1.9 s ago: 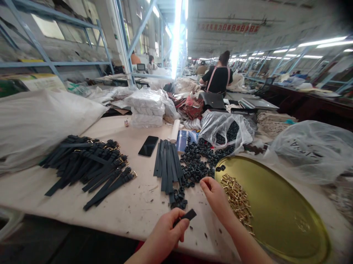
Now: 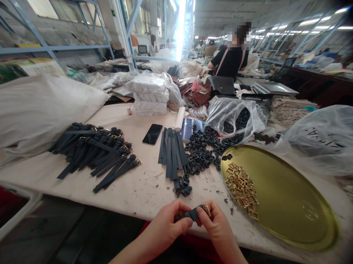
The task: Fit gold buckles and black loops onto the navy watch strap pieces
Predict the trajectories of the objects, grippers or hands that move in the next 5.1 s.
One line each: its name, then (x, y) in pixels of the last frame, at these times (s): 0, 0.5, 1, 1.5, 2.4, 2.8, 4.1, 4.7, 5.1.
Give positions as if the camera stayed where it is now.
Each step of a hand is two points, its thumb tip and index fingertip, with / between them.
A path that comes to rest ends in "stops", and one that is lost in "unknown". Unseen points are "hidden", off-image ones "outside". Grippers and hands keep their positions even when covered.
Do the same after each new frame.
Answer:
navy strap with gold buckle: (188, 216) (190, 219) (193, 230) (195, 236) (194, 233) (194, 234) (192, 231) (189, 216) (178, 209)
left hand: (190, 221)/(191, 216) (192, 228)/(195, 218) (194, 236)/(195, 230) (188, 243)/(196, 233) (187, 235)/(185, 245) (187, 236)/(186, 245) (190, 236)/(190, 242) (187, 200)/(183, 202) (161, 160)/(162, 155)
right hand: (197, 207)/(202, 213) (196, 215)/(196, 214) (197, 228)/(196, 229) (196, 236)/(196, 248) (197, 232)/(195, 236) (198, 232)/(195, 236) (199, 232)/(191, 226) (199, 207)/(196, 203) (198, 205)/(198, 200)

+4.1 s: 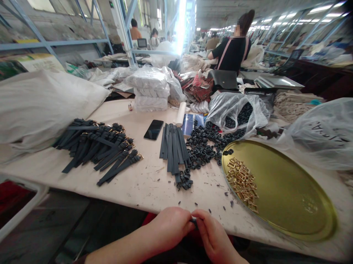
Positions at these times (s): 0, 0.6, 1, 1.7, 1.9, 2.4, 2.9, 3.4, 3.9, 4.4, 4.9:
navy strap with gold buckle: (193, 219) (190, 204) (181, 198) (182, 193) stops
navy strap piece: hidden hidden hidden (171, 204) (175, 209) (188, 186) (190, 192) (186, 206) (186, 215) (193, 199) (188, 215)
black loop: hidden hidden hidden hidden (201, 173) (198, 189) (198, 198) (201, 197) (202, 196) (203, 198) (203, 201)
left hand: (191, 226)/(191, 232) (188, 193)/(184, 195) (163, 155)/(164, 150) (183, 190)/(186, 187) (188, 191)/(191, 188) (195, 190)/(193, 193) (198, 198)/(194, 201) (196, 200)/(196, 202) (198, 199)/(204, 208) (195, 196)/(192, 207) (196, 198)/(197, 208)
right hand: (200, 222)/(192, 217) (200, 200)/(197, 196) (199, 198)/(199, 193) (200, 170)/(198, 171) (203, 175)/(202, 177) (199, 192)/(201, 189) (201, 202)/(202, 210) (203, 194)/(201, 202) (206, 194)/(207, 202) (205, 198)/(203, 193) (205, 200)/(203, 197)

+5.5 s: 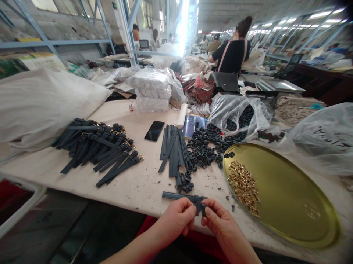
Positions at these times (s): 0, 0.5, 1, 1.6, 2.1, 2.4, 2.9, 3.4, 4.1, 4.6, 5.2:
navy strap piece: (196, 209) (196, 209) (190, 211) (194, 212) (205, 209) (205, 201) (210, 197) (195, 201) (198, 203) (200, 205) (199, 212)
gold buckle: hidden hidden hidden hidden hidden (234, 175) (225, 180) (207, 195) (197, 202) (198, 209) (198, 211)
left hand: (198, 208)/(193, 217) (195, 208)/(191, 216) (192, 211)/(192, 218) (191, 215)/(190, 227) (202, 211)/(201, 206) (205, 202)/(200, 210) (211, 199)/(205, 208) (195, 201)/(194, 210) (198, 207)/(196, 209) (202, 213)/(196, 213) (201, 219)/(191, 218)
right hand: (205, 209)/(203, 206) (203, 209)/(202, 205) (201, 206)/(197, 209) (202, 208)/(198, 205) (201, 213)/(194, 209) (236, 181)/(234, 181) (227, 181)/(227, 185) (212, 192)/(210, 198) (199, 205)/(197, 204) (203, 205)/(199, 210) (199, 213)/(201, 217)

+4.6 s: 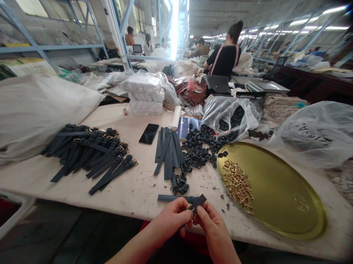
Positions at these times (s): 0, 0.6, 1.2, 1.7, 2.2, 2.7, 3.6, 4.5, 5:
navy strap piece: (194, 206) (193, 213) (184, 195) (179, 191) (182, 200) (183, 202) (184, 208) (187, 217) (188, 237)
gold buckle: (192, 210) (192, 212) hidden hidden hidden hidden (187, 205) (202, 210) (204, 233)
black loop: hidden hidden (198, 165) (194, 175) (193, 195) (193, 196) (190, 209) hidden hidden
left hand: (196, 214)/(191, 214) (196, 220)/(186, 220) (187, 197)/(186, 203) (183, 192)/(182, 200) (185, 199)/(186, 208) (186, 203)/(187, 212) (187, 211)/(184, 204) (186, 226)/(187, 219) (185, 243)/(192, 230)
right hand: (197, 206)/(193, 211) (194, 213)/(196, 218) (199, 165)/(199, 168) (194, 174)/(194, 178) (196, 194)/(194, 197) (197, 196)/(194, 201) (193, 205)/(191, 205) (192, 212)/(193, 206) (193, 234)/(191, 236)

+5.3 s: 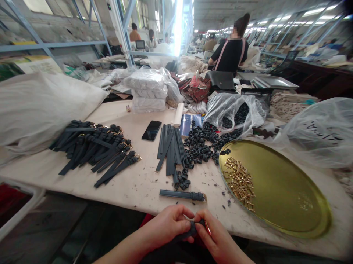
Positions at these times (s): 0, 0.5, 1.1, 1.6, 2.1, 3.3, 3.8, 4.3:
navy strap with gold buckle: (183, 195) (183, 195) (183, 195) (183, 195) (183, 195) (138, 171) (118, 170) (118, 170)
navy strap piece: (189, 230) (192, 221) (189, 220) (190, 222) (193, 223) (145, 169) (115, 172) (115, 172)
gold buckle: (207, 227) (206, 220) (203, 218) (207, 223) (208, 224) (155, 169) hidden hidden
left hand: (190, 228)/(195, 220) (193, 228)/(191, 239) (191, 229)/(185, 234) (192, 228)/(188, 239) (192, 229)/(189, 242) (143, 171)/(145, 171) (141, 150)/(143, 145) (159, 149)/(163, 143)
right hand: (197, 226)/(195, 230) (199, 219)/(195, 222) (197, 216)/(194, 218) (199, 221)/(193, 214) (202, 224)/(196, 215) unknown

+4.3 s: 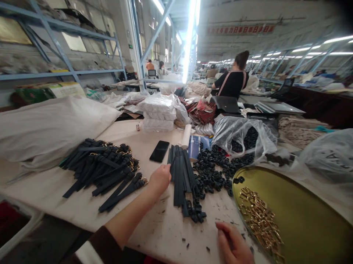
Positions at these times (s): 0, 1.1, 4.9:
navy strap piece: (173, 170) (198, 191) (235, 242)
left hand: (169, 173)/(172, 167) (193, 190)/(194, 198) (237, 257)/(230, 263)

